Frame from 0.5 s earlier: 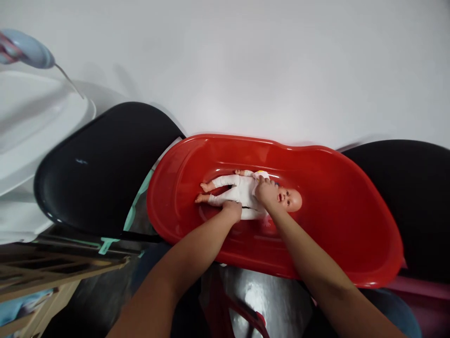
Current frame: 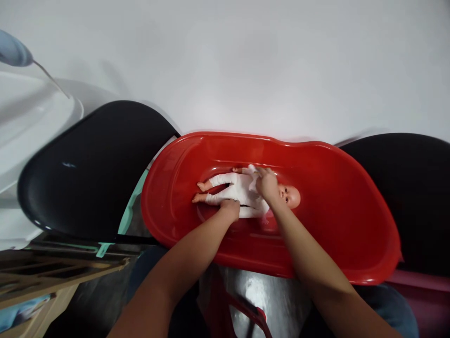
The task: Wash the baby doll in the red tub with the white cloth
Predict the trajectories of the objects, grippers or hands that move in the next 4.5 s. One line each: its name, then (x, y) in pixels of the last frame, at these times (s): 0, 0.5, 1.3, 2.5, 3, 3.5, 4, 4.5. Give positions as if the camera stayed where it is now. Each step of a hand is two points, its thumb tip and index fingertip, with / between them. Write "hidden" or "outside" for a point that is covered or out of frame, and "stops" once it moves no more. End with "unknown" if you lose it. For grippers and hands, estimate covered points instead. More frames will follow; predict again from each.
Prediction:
white cloth: (255, 177) (250, 180) (250, 179) (238, 199) (257, 191) (241, 194) (253, 181) (239, 182)
right hand: (260, 177)/(254, 168) (249, 186)/(244, 180) (249, 186)/(244, 179) (234, 203)/(232, 194) (254, 193)/(253, 184) (244, 191)/(239, 183) (254, 183)/(253, 177) (246, 187)/(238, 177)

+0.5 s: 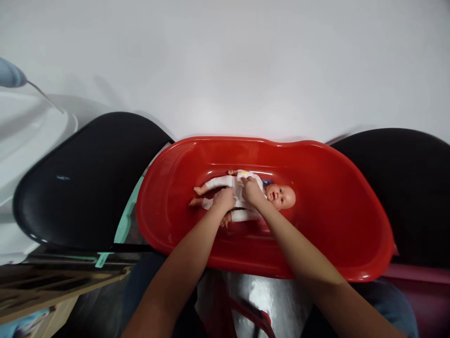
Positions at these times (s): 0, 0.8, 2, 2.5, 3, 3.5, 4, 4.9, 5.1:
white cloth: (245, 181) (246, 181) (235, 202) (253, 192) (237, 196) (248, 182) (234, 185) (238, 179) (233, 181)
left hand: (232, 196)/(233, 192) (229, 202)/(224, 192) (226, 200)/(223, 192) (228, 205)/(223, 191) (228, 203)/(223, 192) (230, 207)/(223, 191) (229, 202)/(225, 188) (227, 203)/(223, 180) (227, 203)/(223, 180)
right hand: (244, 188)/(239, 182) (245, 188)/(240, 181) (231, 205)/(229, 197) (250, 195)/(249, 185) (239, 193)/(234, 186) (249, 184)/(248, 179) (241, 189)/(233, 179) (242, 186)/(236, 178) (240, 187)/(232, 177)

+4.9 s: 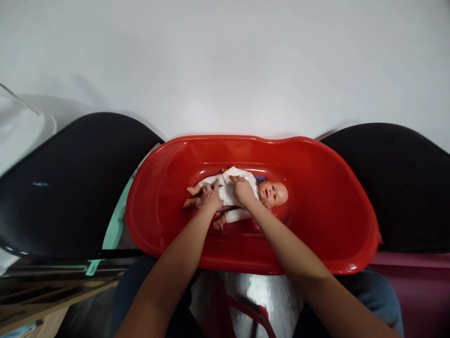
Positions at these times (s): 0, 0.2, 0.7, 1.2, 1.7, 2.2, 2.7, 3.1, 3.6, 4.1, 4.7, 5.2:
white cloth: (231, 177) (226, 180) (222, 179) (219, 179) (221, 180) (221, 177) (206, 180) (207, 176) (218, 175) (206, 178) (214, 198) (212, 196)
left hand: (221, 202)/(216, 179) (221, 202)/(216, 179) (223, 192)/(217, 171) (223, 192)/(220, 177) (236, 202)/(228, 178) (234, 189)/(235, 179) (205, 187)/(210, 175) (208, 180)/(209, 169) (224, 183)/(225, 175) (207, 179)/(210, 173) (211, 206)/(214, 194) (207, 196)/(214, 192)
right hand: (236, 185)/(230, 176) (233, 186)/(225, 176) (226, 188)/(220, 175) (224, 190)/(219, 175) (234, 197)/(232, 186) unknown

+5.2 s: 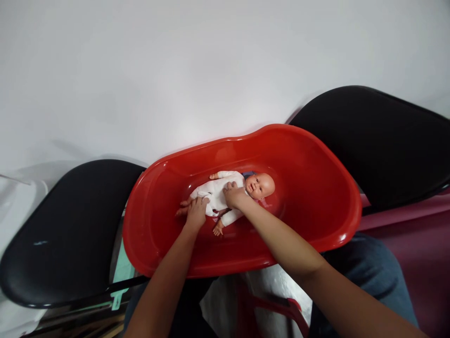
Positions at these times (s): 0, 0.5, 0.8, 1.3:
left hand: (200, 207)/(207, 201) (201, 207)/(201, 202) (210, 204)/(212, 196) (199, 211)/(200, 207)

